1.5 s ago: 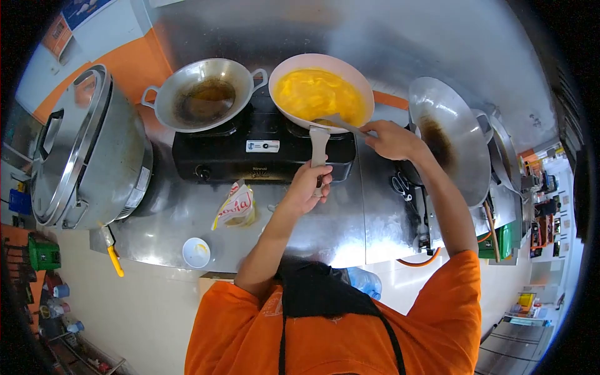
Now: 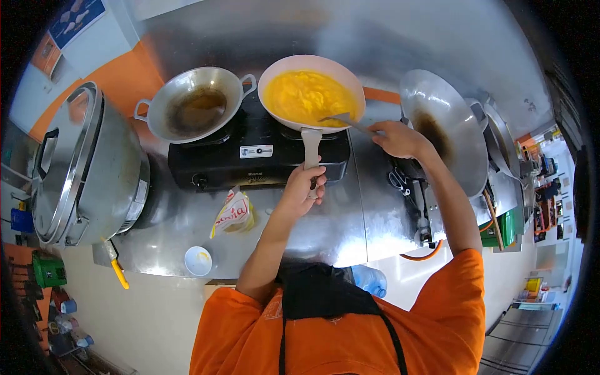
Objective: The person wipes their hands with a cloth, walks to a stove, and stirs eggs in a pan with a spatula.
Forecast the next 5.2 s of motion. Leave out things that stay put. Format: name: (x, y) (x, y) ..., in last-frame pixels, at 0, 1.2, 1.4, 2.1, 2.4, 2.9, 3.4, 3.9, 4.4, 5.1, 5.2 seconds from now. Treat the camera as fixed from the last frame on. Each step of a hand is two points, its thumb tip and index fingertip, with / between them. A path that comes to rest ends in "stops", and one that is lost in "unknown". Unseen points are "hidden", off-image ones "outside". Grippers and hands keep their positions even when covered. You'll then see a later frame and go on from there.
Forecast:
grey slotted spatula: (353, 123) (333, 106) (348, 121) (334, 85) (320, 83) (355, 108) (339, 126) (306, 99) (323, 90) (349, 123) (348, 117)
right hand: (375, 138)/(372, 132) (352, 126)/(353, 122) (369, 138)/(368, 134) (352, 96)/(352, 96) (338, 94)/(338, 92) (378, 121)/(375, 118) (362, 138)/(359, 130) (324, 106)/(322, 103) (338, 103)/(336, 98) (373, 138)/(369, 133) (371, 133)/(368, 129)

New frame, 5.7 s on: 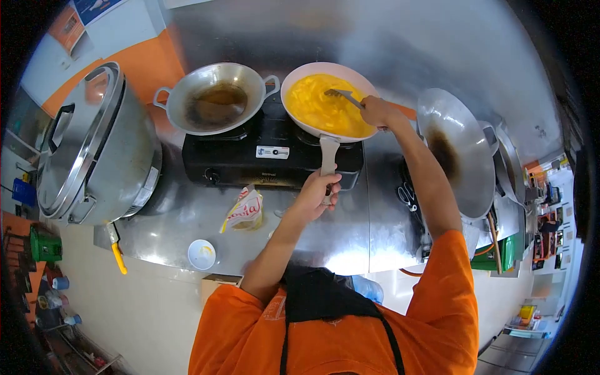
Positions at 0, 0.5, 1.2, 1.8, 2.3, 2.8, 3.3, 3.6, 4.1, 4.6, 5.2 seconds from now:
grey slotted spatula: (350, 97) (370, 94) (370, 138) (381, 130) (374, 109) (360, 93) (343, 81) (324, 80) (316, 86) (369, 92) (392, 100)
right hand: (365, 112)/(365, 112) (393, 116)/(395, 115) (389, 170)/(382, 172) (406, 147)/(405, 146) (395, 129)/(386, 115) (383, 111)/(377, 97) (377, 87)/(373, 79) (353, 61)/(348, 60) (317, 54)/(311, 55) (405, 88)/(402, 83) (426, 117)/(422, 107)

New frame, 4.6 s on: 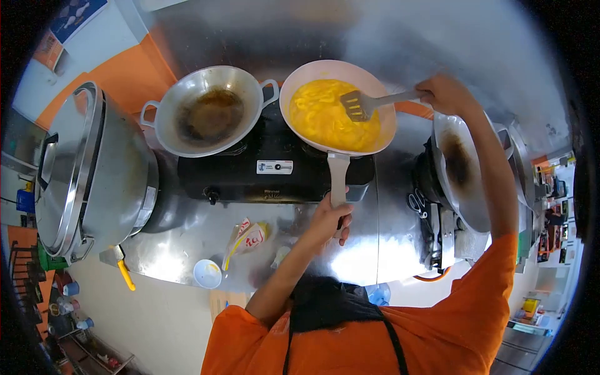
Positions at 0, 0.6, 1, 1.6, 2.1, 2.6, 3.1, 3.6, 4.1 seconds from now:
grey slotted spatula: (382, 100) (409, 112) (370, 140) (325, 117) (325, 98) (362, 105) (402, 101) (391, 84) (383, 115)
right hand: (425, 98)/(420, 91) (447, 134)/(443, 122) (414, 155)/(406, 151) (343, 137)/(339, 138) (314, 112)/(311, 116) (361, 111)/(359, 110) (441, 104)/(435, 96) (403, 61)/(406, 60) (401, 94)/(405, 96)

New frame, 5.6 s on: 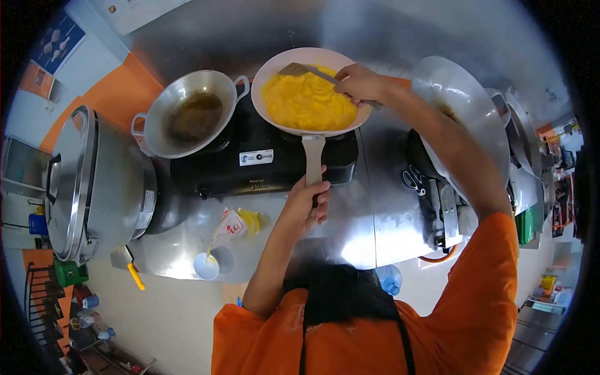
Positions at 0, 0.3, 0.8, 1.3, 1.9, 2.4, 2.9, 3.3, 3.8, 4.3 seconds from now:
grey slotted spatula: (321, 74) (337, 87) (338, 105) (308, 79) (340, 114) (349, 120) (328, 83) (322, 78) (352, 111) (332, 127)
pink frying pan with eggs: (312, 93) (307, 97) (302, 98) stops
right hand: (336, 89)/(338, 89) (363, 99)/(359, 89) (366, 114)/(365, 111) (329, 88)/(328, 84) (367, 128)/(364, 124) (381, 133)/(380, 129) (353, 94)/(355, 91) (346, 92)/(348, 87) (378, 122)/(372, 119) (368, 144)/(366, 138)

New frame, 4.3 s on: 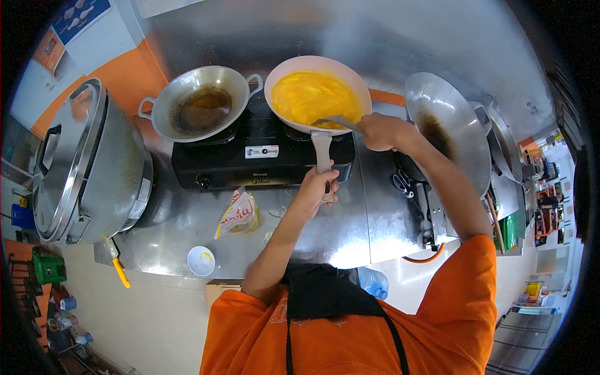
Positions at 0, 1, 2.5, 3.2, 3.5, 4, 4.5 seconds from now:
grey slotted spatula: (342, 122) (321, 81) (365, 114) (324, 91) (326, 84) (356, 116) (361, 114)
right hand: (374, 137)/(370, 133) (334, 94)/(334, 90) (405, 127)/(395, 112) (346, 103)/(344, 102) (346, 96)/(343, 93) (377, 133)/(375, 129) (385, 130)/(381, 125)

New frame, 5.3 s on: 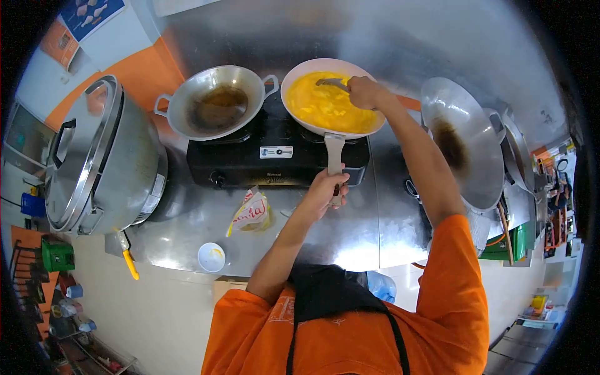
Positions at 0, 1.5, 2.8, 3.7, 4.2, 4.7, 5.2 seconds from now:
grey slotted spatula: (339, 85) (328, 103) (377, 118) (359, 95) (376, 123) (338, 114) (336, 95)
right hand: (354, 97)/(351, 95) (346, 120)/(342, 117) (399, 133)/(395, 128) (377, 109)/(373, 106) (400, 139)/(393, 130) (360, 128)/(354, 122) (352, 110)/(349, 106)

